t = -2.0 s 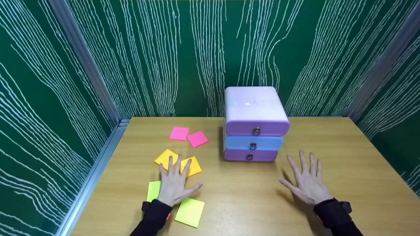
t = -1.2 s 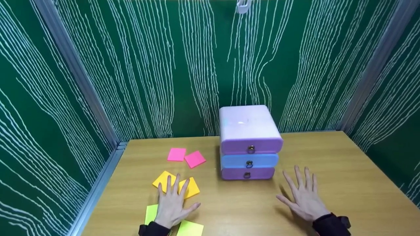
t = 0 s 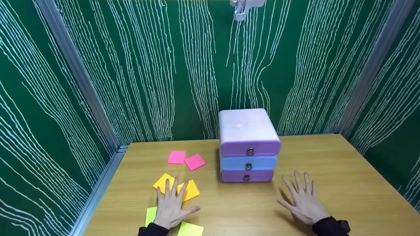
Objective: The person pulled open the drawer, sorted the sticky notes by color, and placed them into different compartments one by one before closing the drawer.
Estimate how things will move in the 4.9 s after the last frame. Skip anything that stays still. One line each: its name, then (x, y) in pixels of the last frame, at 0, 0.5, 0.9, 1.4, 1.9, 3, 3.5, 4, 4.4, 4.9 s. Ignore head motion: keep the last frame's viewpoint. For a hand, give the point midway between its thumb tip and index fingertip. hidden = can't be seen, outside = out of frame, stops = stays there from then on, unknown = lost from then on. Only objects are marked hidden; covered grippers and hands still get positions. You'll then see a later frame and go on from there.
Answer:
light purple drawer: (250, 149) (250, 149) (250, 149) (250, 149) (250, 149) (252, 158) (254, 160) (257, 168) stops
left hand: (201, 193) (203, 191) (215, 175) (228, 157) unknown
right hand: (289, 186) (292, 177) (292, 159) (285, 149) (285, 150) (289, 155) (295, 159) (300, 171) (302, 172) (297, 173)

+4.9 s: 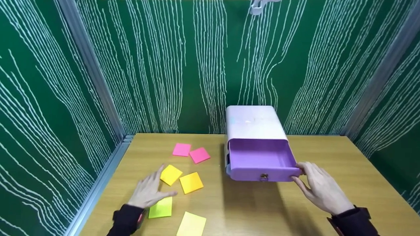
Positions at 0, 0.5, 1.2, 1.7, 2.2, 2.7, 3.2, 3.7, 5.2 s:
yellow-green sticky note pad: (161, 207) (163, 205) (193, 166) (243, 150) (254, 163) stops
yellow-green sticky note pad: (192, 225) (192, 225) (192, 225) (192, 225) (192, 225) (192, 225) (192, 225) (192, 225) (209, 167)
left hand: (179, 176) (178, 199) (205, 162) (255, 147) (265, 148) (228, 149) (194, 171) (192, 215) (216, 167)

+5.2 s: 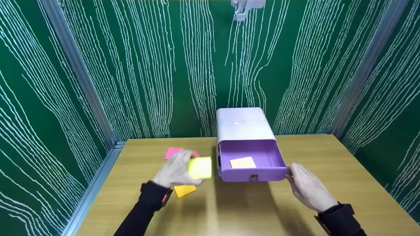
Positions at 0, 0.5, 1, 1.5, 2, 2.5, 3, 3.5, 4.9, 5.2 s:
light purple drawer: (254, 165) (256, 165) (257, 165) (256, 165) (254, 164) (250, 155) (248, 150) (248, 148) stops
yellow-green sticky note pad: (199, 168) (235, 151) (241, 157) (241, 157) (241, 157) (241, 157) (241, 157) hidden hidden hidden
left hand: (207, 169) (240, 153) (247, 152) (220, 153) (188, 170) (170, 190) (166, 197) (166, 197) (167, 197) (170, 197)
right hand: (294, 173) (294, 173) (294, 173) (295, 173) (294, 166) (288, 154) (284, 146) (283, 143) (277, 169) (280, 176)

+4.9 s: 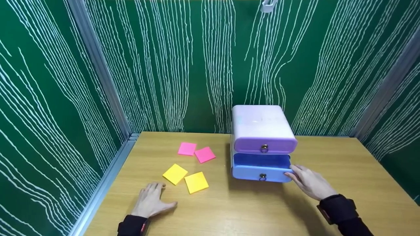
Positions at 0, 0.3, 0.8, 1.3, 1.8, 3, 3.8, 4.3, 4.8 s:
blue drawer: (262, 168) (263, 171) (265, 176) stops
orange sticky note pad: (196, 182) (196, 182) (196, 182) (199, 183) (204, 187) (261, 181) stops
left hand: (179, 193) (182, 193) (190, 190) (202, 182) (207, 182) (255, 171) (194, 169) (185, 172) (189, 173)
right hand: (296, 173) (299, 180) (302, 189) stops

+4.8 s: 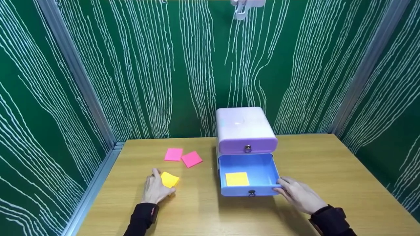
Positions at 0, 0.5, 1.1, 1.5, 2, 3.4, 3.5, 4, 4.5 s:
blue drawer: (250, 176) (250, 176) (252, 177) (251, 177) (250, 173) (246, 160) stops
orange sticky note pad: (169, 180) (194, 167) (235, 168) (243, 175) (243, 175) hidden hidden hidden hidden
left hand: (176, 178) (201, 167) (242, 168) (235, 166) (195, 173) (182, 182) (185, 182) (187, 182) (193, 164)
right hand: (285, 188) (285, 187) (285, 188) (284, 187) (283, 175) (276, 171) (276, 173) (274, 169) (275, 170)

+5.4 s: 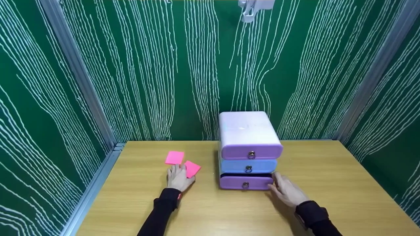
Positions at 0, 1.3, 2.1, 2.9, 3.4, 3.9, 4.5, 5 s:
darker purple drawer: (246, 182) (249, 194) (253, 196) (251, 196) (250, 194) stops
pink sticky note pad: (192, 169) (217, 179) (239, 188) (237, 193) stops
pink sticky note pad: (175, 157) (175, 157) (175, 157) (175, 157) (175, 157) (175, 157) (176, 156) (185, 160)
left hand: (198, 171) (222, 182) (243, 191) (233, 185) (212, 183) (195, 181) (184, 160) (191, 160)
right hand: (278, 180) (287, 202) (287, 205) (288, 206) (287, 200) (286, 198) (286, 201) (287, 202)

